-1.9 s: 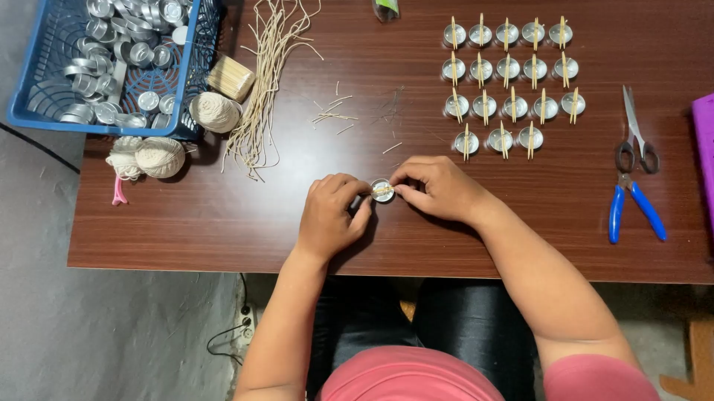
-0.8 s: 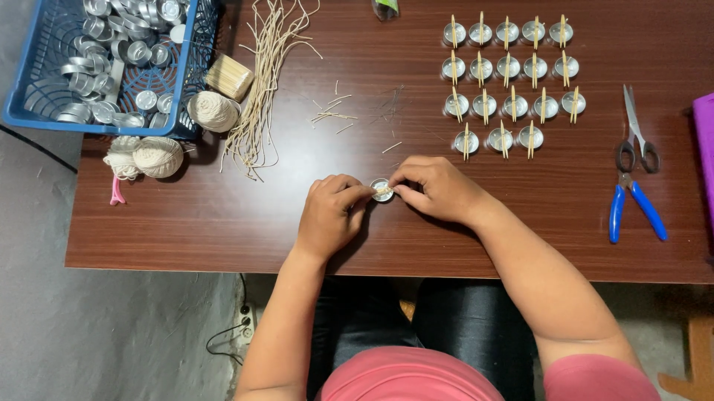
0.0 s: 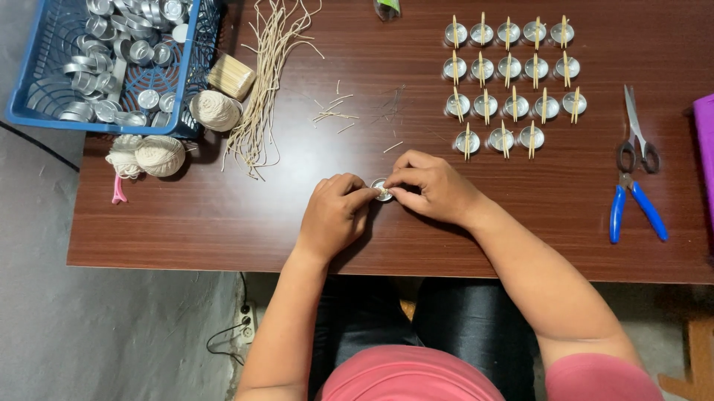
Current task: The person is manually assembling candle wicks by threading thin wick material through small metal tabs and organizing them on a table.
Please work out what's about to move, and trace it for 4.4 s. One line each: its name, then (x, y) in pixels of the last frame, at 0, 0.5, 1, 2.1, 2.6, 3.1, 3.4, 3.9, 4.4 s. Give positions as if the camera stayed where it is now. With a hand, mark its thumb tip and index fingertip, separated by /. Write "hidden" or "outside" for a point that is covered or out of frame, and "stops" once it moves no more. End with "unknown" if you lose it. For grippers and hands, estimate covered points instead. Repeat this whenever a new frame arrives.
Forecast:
metal tealight cup with wick and toothpicks: (382, 190) (382, 191) (383, 190) (385, 191) (385, 189) (384, 189) (384, 189) (391, 185) (522, 152)
left hand: (366, 195)/(376, 196) (364, 194)/(378, 195) (363, 194)/(378, 195) (365, 196)/(381, 196) (371, 198)/(379, 195) (371, 202)/(378, 186) (371, 203)/(378, 179) (372, 212)/(368, 168) (372, 211)/(372, 171)
right hand: (393, 190)/(387, 186) (388, 187)/(383, 185) (385, 186)/(387, 186) (392, 180)/(388, 182) (394, 199)/(388, 178) (389, 203)/(381, 172) (386, 207)/(378, 172) (392, 199)/(384, 171) (519, 169)/(520, 134)

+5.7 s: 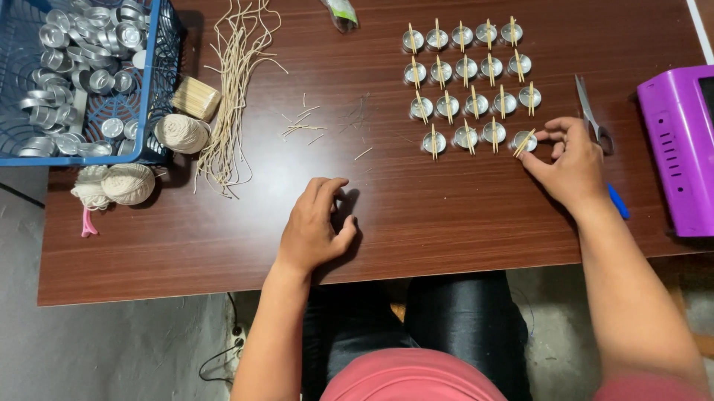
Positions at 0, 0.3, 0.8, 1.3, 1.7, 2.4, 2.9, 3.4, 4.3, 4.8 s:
right hand: (524, 155)/(551, 129) (531, 147)/(546, 126) (510, 169)/(545, 123) (505, 147)/(544, 119) (511, 139)/(544, 119) (445, 186)/(445, 161) (438, 184)/(439, 158) (476, 178)/(483, 156) (479, 175)/(484, 155) (496, 168)/(505, 138)

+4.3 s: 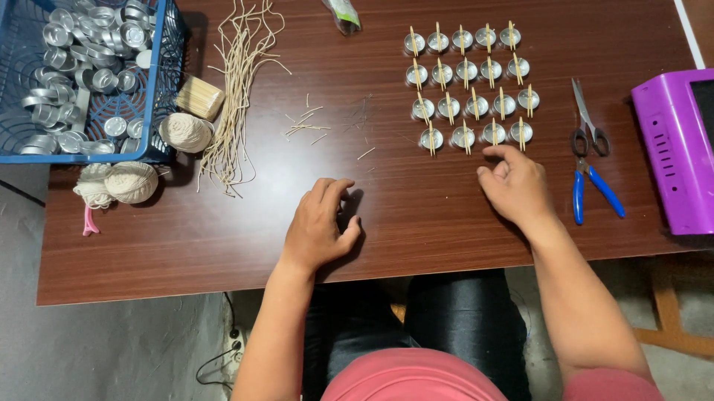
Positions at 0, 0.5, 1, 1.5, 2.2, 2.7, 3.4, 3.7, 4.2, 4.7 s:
left hand: (354, 219)/(353, 183) (354, 219)/(353, 184) (354, 219)/(353, 184) (351, 220)/(353, 186) (352, 220)/(354, 186) (353, 220)/(354, 187) (354, 214)/(352, 184) (246, 140)/(241, 129) (222, 109)/(198, 83) (219, 93)/(197, 86)
right hand: (481, 175)/(485, 156) (497, 169)/(506, 140) (496, 167)/(498, 139) (542, 156)/(544, 130) (531, 156)/(527, 126) (527, 161)/(529, 129) (385, 245)/(389, 237) (357, 219)/(357, 214) (359, 219)/(358, 218) (358, 221)/(358, 220)

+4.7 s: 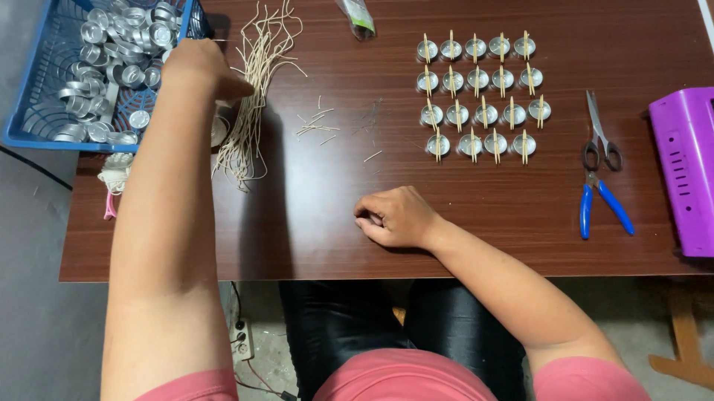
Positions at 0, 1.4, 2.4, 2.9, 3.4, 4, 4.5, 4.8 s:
toothpick pack with green label: hidden (382, 134) (373, 149) (376, 152) (374, 145) (381, 146) (380, 150) (388, 147)
left hand: (236, 90)/(216, 83) (384, 138)/(383, 116) (390, 158)/(384, 134) (392, 160)/(388, 138) (389, 162)/(376, 135) (387, 153)/(387, 137) (392, 151)/(374, 152) (388, 153)/(379, 133)
right hand: (362, 220)/(362, 219) (397, 149)/(414, 108) (395, 153)/(400, 144) (405, 144)/(400, 157) (399, 152)/(401, 123) (389, 165)/(394, 133) (384, 166)/(386, 147) (400, 157)/(401, 142)

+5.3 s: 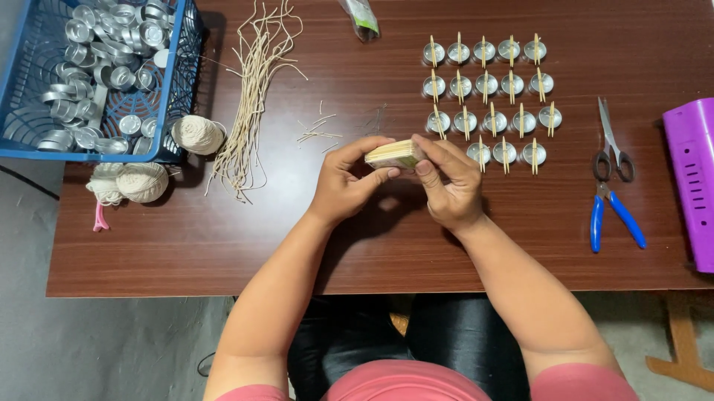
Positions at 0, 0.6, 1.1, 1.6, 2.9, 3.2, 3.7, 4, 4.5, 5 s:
toothpick pack with green label: (395, 156) (382, 162) (382, 159) (383, 156) (390, 157) (386, 152) (396, 165) (394, 168) (397, 176) (385, 163)
left hand: (399, 169)/(392, 139) (378, 154)/(386, 132) (385, 158)/(377, 127) (384, 154)/(372, 111) (397, 165)/(395, 142) (381, 159)/(378, 135) (405, 172)/(404, 145) (405, 173)/(404, 149) (403, 179)/(405, 160) (395, 166)/(392, 145)
right hand: (421, 160)/(412, 141) (402, 173)/(409, 142) (400, 171)/(411, 152) (399, 169)/(414, 142) (395, 164)/(403, 137) (396, 163)/(405, 141) (412, 155)/(409, 140) (407, 158)/(407, 148) (416, 152)/(411, 154) (402, 158)/(403, 153)

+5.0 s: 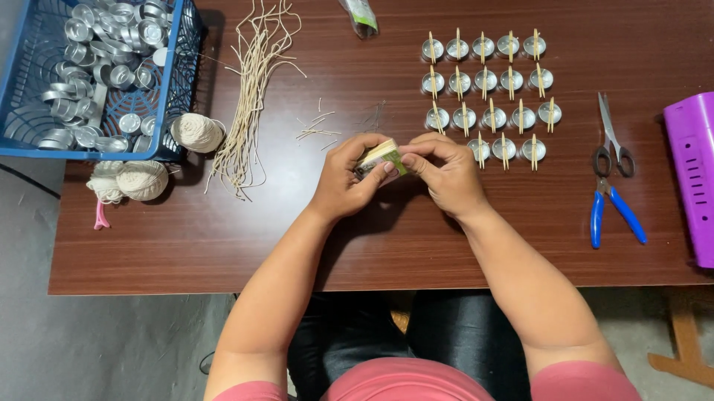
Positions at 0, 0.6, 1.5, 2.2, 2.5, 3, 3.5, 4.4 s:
left hand: (393, 163)/(390, 142) (395, 172)/(395, 150) (392, 176)/(383, 159) (392, 166)/(392, 155) (393, 159)/(392, 154) (389, 157)/(395, 156) (397, 166)/(376, 168) (406, 187)/(392, 168)
right hand: (400, 155)/(401, 151) (419, 149)/(414, 153) (394, 174)/(405, 156) (394, 163)/(404, 155) (402, 154)/(406, 146) (407, 154)/(410, 147) (401, 164)/(398, 160) (411, 164)/(405, 175)

